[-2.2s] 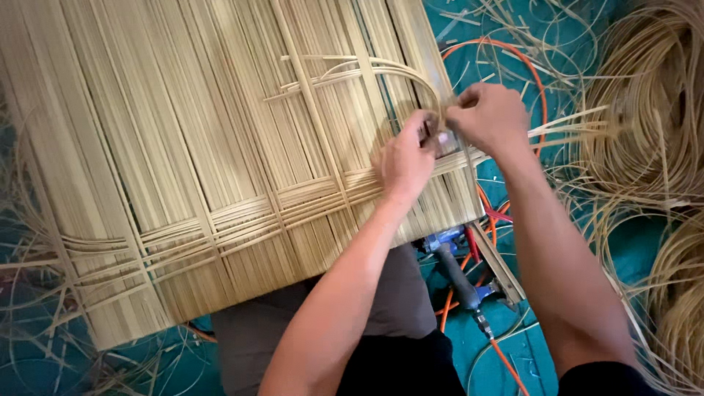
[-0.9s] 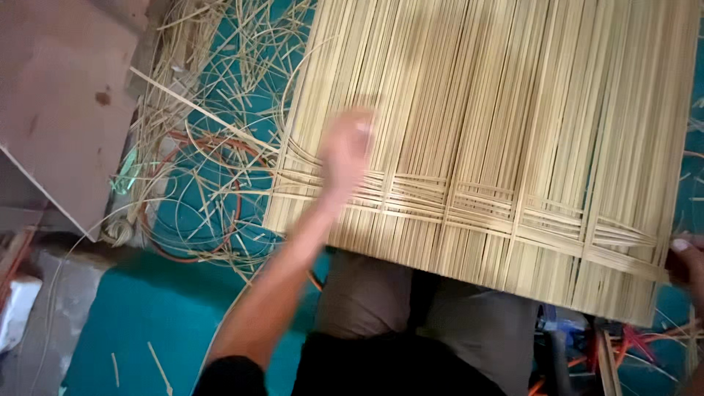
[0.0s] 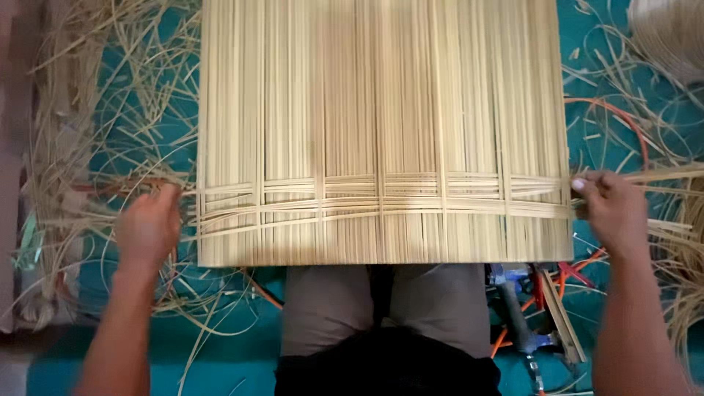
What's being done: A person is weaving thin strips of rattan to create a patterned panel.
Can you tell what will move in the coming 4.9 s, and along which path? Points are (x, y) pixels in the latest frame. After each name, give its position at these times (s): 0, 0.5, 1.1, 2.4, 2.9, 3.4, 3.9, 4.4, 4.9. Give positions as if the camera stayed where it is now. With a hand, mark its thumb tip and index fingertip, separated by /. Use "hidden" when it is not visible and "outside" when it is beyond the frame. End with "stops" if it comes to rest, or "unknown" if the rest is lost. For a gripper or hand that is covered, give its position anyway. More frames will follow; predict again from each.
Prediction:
bunch of thin rattan strips: (382, 183) (385, 173) (381, 176) (412, 184) (473, 188) (546, 198) stops
bunch of thin rattan strips: hidden hidden hidden hidden hidden outside outside (627, 388) outside
left hand: (171, 206)/(176, 200) (188, 202)/(193, 195) (189, 209)/(193, 200) (262, 206)/(246, 181) (344, 207)/(327, 179) (492, 264)/(518, 265) (619, 367)/(610, 350) (611, 356)/(604, 350) (610, 356)/(604, 347)
right hand: (577, 183)/(576, 187) (579, 174)/(576, 177) (565, 187)/(571, 174) (452, 207)/(468, 172) (511, 225)/(523, 200) (620, 358)/(680, 365) (651, 375)/(650, 376) (635, 370)/(635, 368) (637, 376)/(639, 383)

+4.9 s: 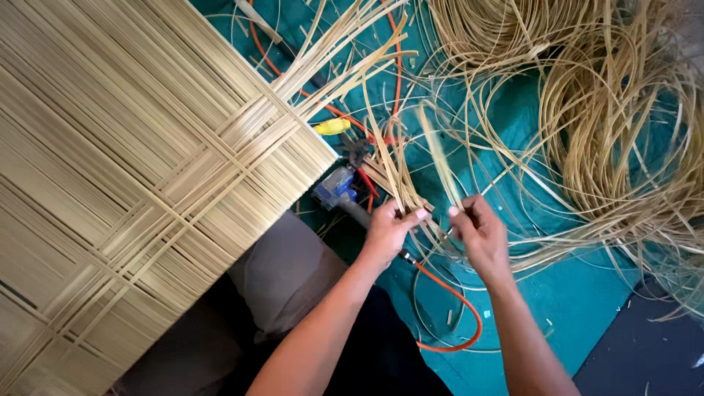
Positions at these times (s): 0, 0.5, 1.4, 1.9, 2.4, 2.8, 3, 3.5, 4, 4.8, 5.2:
bunch of thin rattan strips: (462, 225) (450, 224) (446, 226) (460, 222) (486, 208) (427, 219) (369, 230) (118, 271) outside outside outside
left hand: (429, 209)/(425, 201) (430, 209)/(424, 207) (418, 207)/(423, 200) (431, 201)/(431, 204) (496, 208)/(460, 185) (338, 169)/(341, 178) (90, 196)/(127, 215) outside outside unknown
right hand: (452, 211)/(456, 216) (428, 225)/(437, 234) (420, 236)/(425, 228) (444, 216)/(457, 225) (476, 220)/(480, 220) (472, 225)/(475, 229) (525, 218)/(528, 223) (490, 163)/(484, 180) (241, 210)/(238, 211) (277, 214)/(272, 210) (92, 283)/(100, 302)

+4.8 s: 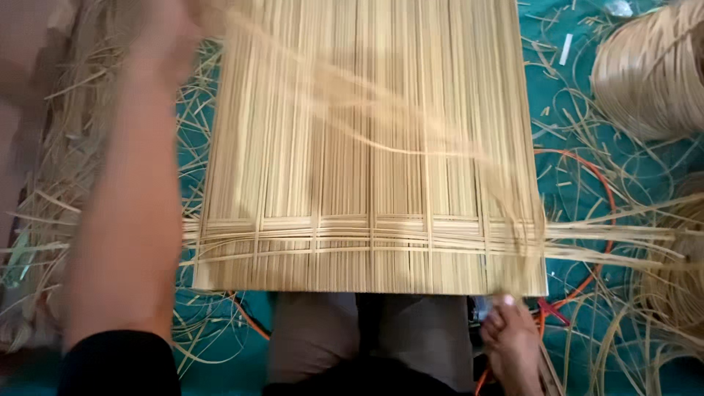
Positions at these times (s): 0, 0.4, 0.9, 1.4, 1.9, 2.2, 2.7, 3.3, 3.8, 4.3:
bunch of thin rattan strips: (374, 99) (406, 155) (340, 157) (369, 165) (391, 175) (406, 172) (387, 181) (391, 183) (393, 183) (399, 180)
left hand: outside (415, 200)/(426, 214) (352, 177)/(372, 182) (369, 198)/(397, 199) (410, 226)/(421, 234) (387, 248)/(399, 250) (370, 254)/(379, 266) (372, 266)/(379, 282) (371, 264)/(380, 276) (368, 268)/(379, 283)
right hand: (494, 297)/(489, 291) (397, 242)/(388, 253) (395, 295)/(384, 300) (426, 264)/(418, 232) (447, 253)/(429, 248) (390, 236)/(391, 235) (377, 243)/(378, 249) (377, 257)/(379, 256) (386, 250)/(387, 252) (379, 256)/(379, 257)

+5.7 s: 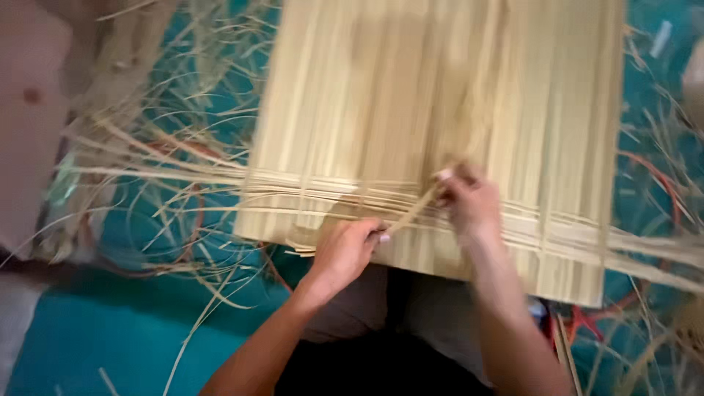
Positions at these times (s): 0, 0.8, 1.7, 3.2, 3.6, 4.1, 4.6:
bunch of thin rattan strips: (468, 148) (161, 96) (189, 50) (223, 68) (312, 62) (291, 57) (297, 56)
left hand: (377, 233)/(386, 230) (223, 155)/(227, 147) (248, 121)/(253, 122) (258, 129)/(264, 122) (191, 133)/(206, 133) (304, 141)/(306, 133) (297, 131)/(303, 129)
right hand: (440, 171)/(443, 168) (234, 77)/(222, 53) (260, 130)/(251, 123) (270, 108)/(282, 86) (321, 109)/(334, 106) (306, 122)/(315, 121) (314, 129)/(320, 121)

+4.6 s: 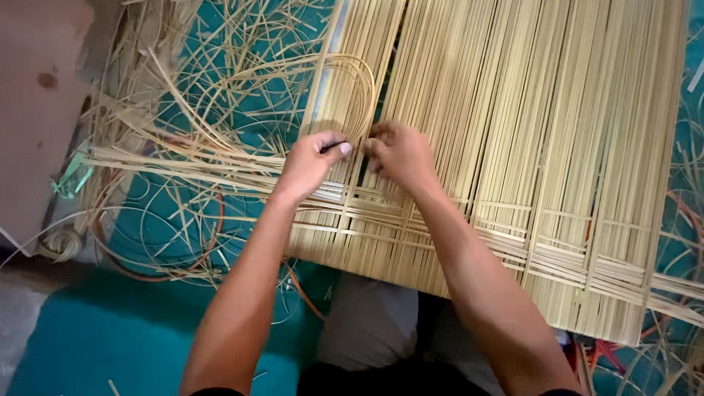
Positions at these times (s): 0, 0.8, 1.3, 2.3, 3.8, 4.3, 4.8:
bunch of thin rattan strips: (357, 68) (360, 69) (366, 67) (425, 106) (415, 85) (417, 108) (472, 125)
left hand: (348, 147)/(353, 145) (345, 146)/(350, 148) (353, 145)/(355, 136) (408, 179)/(411, 169) (411, 159)/(410, 159) (407, 186)/(413, 181) (469, 192)/(466, 185)
right hand: (365, 145)/(369, 137) (358, 133)/(364, 124) (361, 119)/(362, 121) (429, 159)/(439, 148) (426, 145)/(431, 141) (434, 160)/(440, 134) (491, 172)/(492, 165)

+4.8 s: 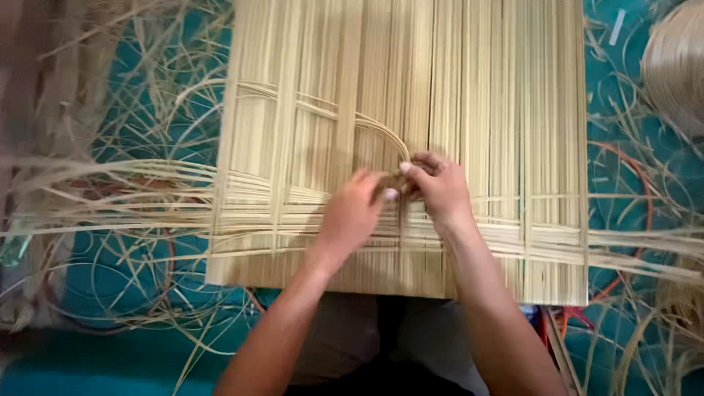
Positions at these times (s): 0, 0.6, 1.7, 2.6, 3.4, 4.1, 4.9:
bunch of thin rattan strips: (374, 124) (511, 144) (351, 100) (367, 85) (465, 90) stops
left hand: (383, 191)/(382, 183) (399, 195)/(397, 201) (391, 178)/(388, 175) (401, 191)/(405, 183) (458, 198)/(454, 187) (463, 186)/(462, 184) (462, 179)/(462, 173)
right hand: (402, 166)/(406, 158) (602, 99)/(598, 98) (406, 153)/(410, 146) (407, 151)/(414, 152) (478, 162)/(478, 156) (481, 161)/(482, 155) (483, 157)/(495, 164)

